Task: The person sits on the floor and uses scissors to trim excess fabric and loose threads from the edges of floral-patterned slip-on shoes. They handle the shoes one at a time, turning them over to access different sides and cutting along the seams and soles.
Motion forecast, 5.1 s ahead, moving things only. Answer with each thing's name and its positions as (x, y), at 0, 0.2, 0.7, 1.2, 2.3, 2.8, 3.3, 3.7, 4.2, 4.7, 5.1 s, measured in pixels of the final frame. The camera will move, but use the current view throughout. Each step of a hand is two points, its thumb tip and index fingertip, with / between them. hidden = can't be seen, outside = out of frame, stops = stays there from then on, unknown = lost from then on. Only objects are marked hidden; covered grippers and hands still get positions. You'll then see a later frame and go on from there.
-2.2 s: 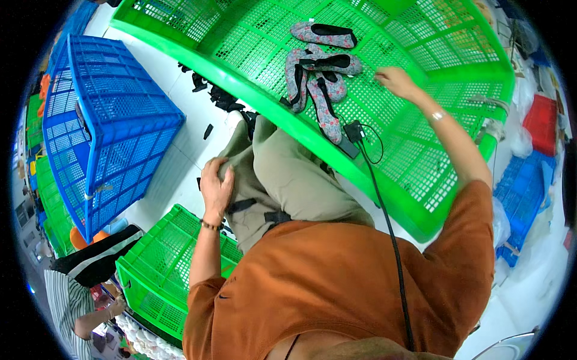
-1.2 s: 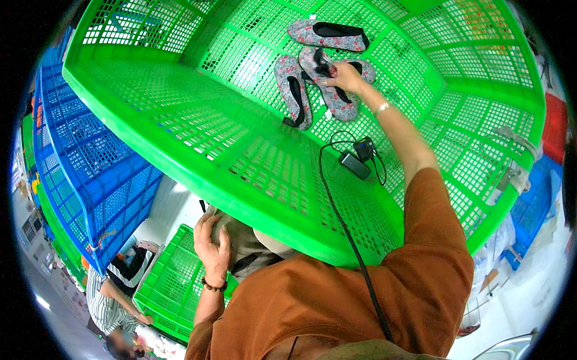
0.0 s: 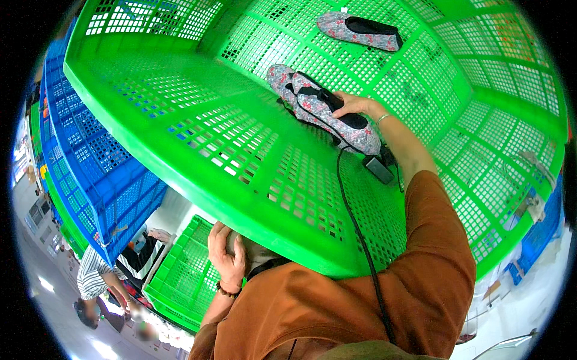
floral slip-on shoe: (337, 119) (335, 131) (336, 120) (397, 46) (265, 296) (253, 268) (245, 269) (247, 266) (236, 283) (233, 281) (245, 269)
floral slip-on shoe: (311, 87) (309, 94) (314, 89) (339, 24) hidden hidden hidden hidden hidden hidden hidden
floral slip-on shoe: (316, 121) (316, 121) (316, 121) (316, 121) (316, 121) (342, 98) (353, 42) (351, 100) (305, 16) hidden hidden
floral slip-on shoe: (360, 31) (360, 31) (360, 31) (360, 31) (360, 31) (360, 31) (376, 33) (366, 68) (353, 16) hidden hidden
left hand: (238, 239)/(231, 229) (238, 240)/(231, 230) (237, 238)/(230, 228) (249, 242)/(241, 232) (278, 299)/(269, 241) (250, 284)/(259, 228) (244, 278)/(255, 238) (251, 278)/(265, 224) (246, 283)/(265, 219) (245, 281)/(262, 220) (246, 275)/(260, 222)
right hand: (333, 118)/(333, 94) (329, 137)/(331, 99) (337, 112)/(339, 100) outside (332, 78)/(343, 80) (320, 94)/(331, 81) (356, 45)/(360, 33) (355, 88)/(363, 83) (338, 5)/(337, 6) unknown

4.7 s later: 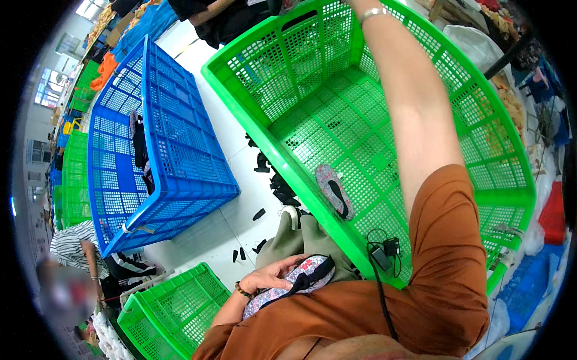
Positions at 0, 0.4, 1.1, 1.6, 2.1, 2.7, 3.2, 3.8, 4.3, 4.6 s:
floral slip-on shoe: (334, 191) (334, 191) (333, 194) (389, 178) (314, 339) (308, 321) (308, 324) (295, 325) stops
floral slip-on shoe: (290, 283) (295, 285) (294, 287) (301, 317) (336, 340) (320, 354) stops
floral slip-on shoe: hidden hidden hidden (312, 325) (333, 350) (283, 359) stops
small metal snip scissors: hidden hidden hidden hidden hidden hidden (419, 359) (339, 302) (313, 299) (316, 302)
left hand: (294, 289)/(311, 255) (292, 289)/(305, 259) (293, 293)/(307, 265) (294, 340)/(303, 294) (329, 342)/(335, 315) (327, 316)/(332, 301) (330, 321)/(336, 311) (318, 314)/(322, 306) (302, 317)/(302, 314) (295, 317)/(295, 312)
right hand: outside (356, 182)/(360, 185) (348, 203)/(351, 201) (407, 175)/(414, 175) (357, 294)/(371, 287) (347, 309)/(357, 302) outside (328, 307)/(331, 296) (309, 307)/(319, 302) (312, 309)/(325, 304)

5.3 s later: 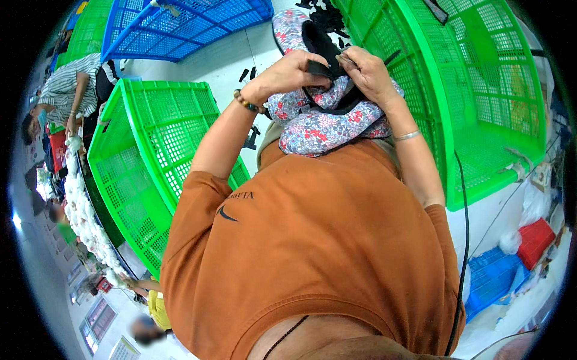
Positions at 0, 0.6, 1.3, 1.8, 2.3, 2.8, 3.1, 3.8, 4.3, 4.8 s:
floral slip-on shoe: (311, 49) (330, 71) (333, 64) (318, 66) (295, 46) (312, 66) (313, 71) (339, 86) (344, 85) (334, 68)
small metal snip scissors: (348, 62) (364, 86) (353, 82) (372, 67) (365, 60) (377, 63) (396, 54) (400, 88) (391, 102) (380, 101)
left hand: (326, 81)/(330, 76) (349, 64)/(348, 66) (365, 62)/(360, 65) (345, 57)/(343, 63) (338, 66)/(339, 52) (354, 75)/(355, 62) (349, 72)/(352, 62) (361, 79)/(364, 80) (360, 84)/(364, 79) (341, 107)/(352, 100)
right hand: (341, 61)/(347, 60) (360, 99)/(385, 96) (352, 90)/(368, 76) (363, 78)/(375, 74) (351, 74)/(357, 62) (354, 67)/(360, 64) (368, 59)/(368, 54) (403, 94)/(403, 92) (389, 119)/(404, 110) (380, 114)/(399, 106)

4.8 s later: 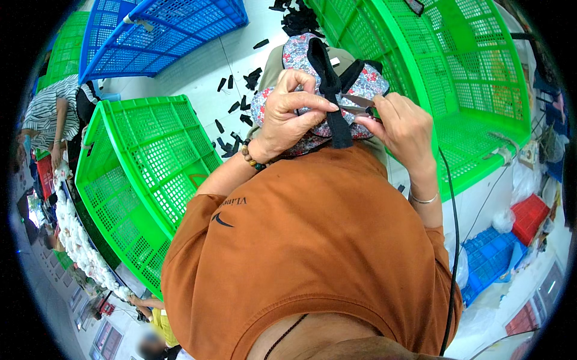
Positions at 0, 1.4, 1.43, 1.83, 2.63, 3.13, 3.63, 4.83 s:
floral slip-on shoe: (311, 76) (307, 73) (307, 74) (309, 73) (315, 80) (322, 102) (317, 107) (325, 97)
small metal snip scissors: (361, 106) (342, 100) (342, 100) (344, 103) (353, 86) (374, 102) (366, 86) (358, 80)
left hand: (322, 116)/(332, 108) (323, 116)/(334, 111) (324, 116)/(334, 111) (327, 118)/(337, 112) (255, 69)/(255, 43) (327, 106)/(327, 95) (309, 94)/(317, 90) (315, 107)/(322, 80)
right hand: (361, 119)/(380, 110) (344, 108)/(362, 100) (344, 109)/(363, 101) (348, 110)/(368, 105) (336, 96)/(345, 84) (352, 106)/(360, 100) (359, 103)/(379, 91) (360, 89)/(362, 96)

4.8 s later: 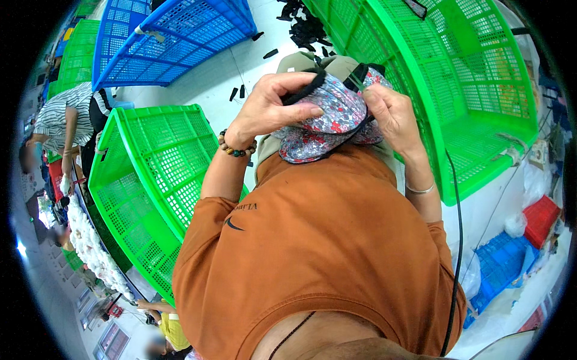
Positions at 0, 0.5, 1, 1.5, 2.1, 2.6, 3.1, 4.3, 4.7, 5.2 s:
floral slip-on shoe: (329, 103) (283, 83) (263, 59) (230, 70) (229, 94) (242, 96) (245, 96) (261, 102) (243, 123) hidden
small metal snip scissors: (360, 85) (355, 52) (312, 74) (301, 102) (294, 54) (276, 48) (295, 52) (287, 73) (326, 67) (331, 76)
left hand: (320, 113)/(326, 87) (283, 106)/(286, 92) (288, 140)/(295, 113) (243, 98)/(236, 68) (213, 130)/(247, 76) (222, 129)/(258, 81) (225, 128)/(262, 83) (270, 123)/(264, 91) (252, 124)/(250, 106) (72, 44)/(72, 35)
right hand: (362, 94)/(366, 101) (334, 66)/(332, 75) (293, 105)/(300, 61) (291, 114)/(292, 89) (292, 60)/(298, 54) (281, 65)/(284, 67) (295, 47)/(291, 61) (284, 85)/(302, 74) (323, 76)/(335, 78) (330, 86)/(340, 86)

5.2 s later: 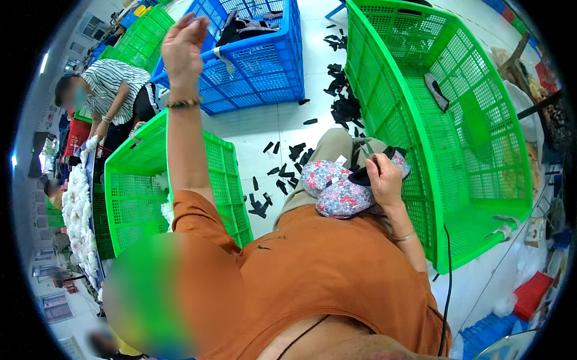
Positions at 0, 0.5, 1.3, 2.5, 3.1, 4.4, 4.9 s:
floral slip-on shoe: (357, 190) (357, 190) (357, 190) (357, 190) (357, 190) (361, 188) (363, 180)
small metal snip scissors: (369, 152) (361, 160) (362, 159) (356, 172) (355, 168) (407, 173) (424, 158)
left hand: (190, 24)/(192, 16) (226, 341)/(215, 293) (92, 274)/(77, 235) unknown
right hand: (367, 160)/(373, 161) (358, 167)/(367, 166) (359, 172)/(367, 171) (351, 179)/(360, 178) (350, 176)/(360, 176) (401, 171)/(411, 174) (402, 162)/(410, 156)

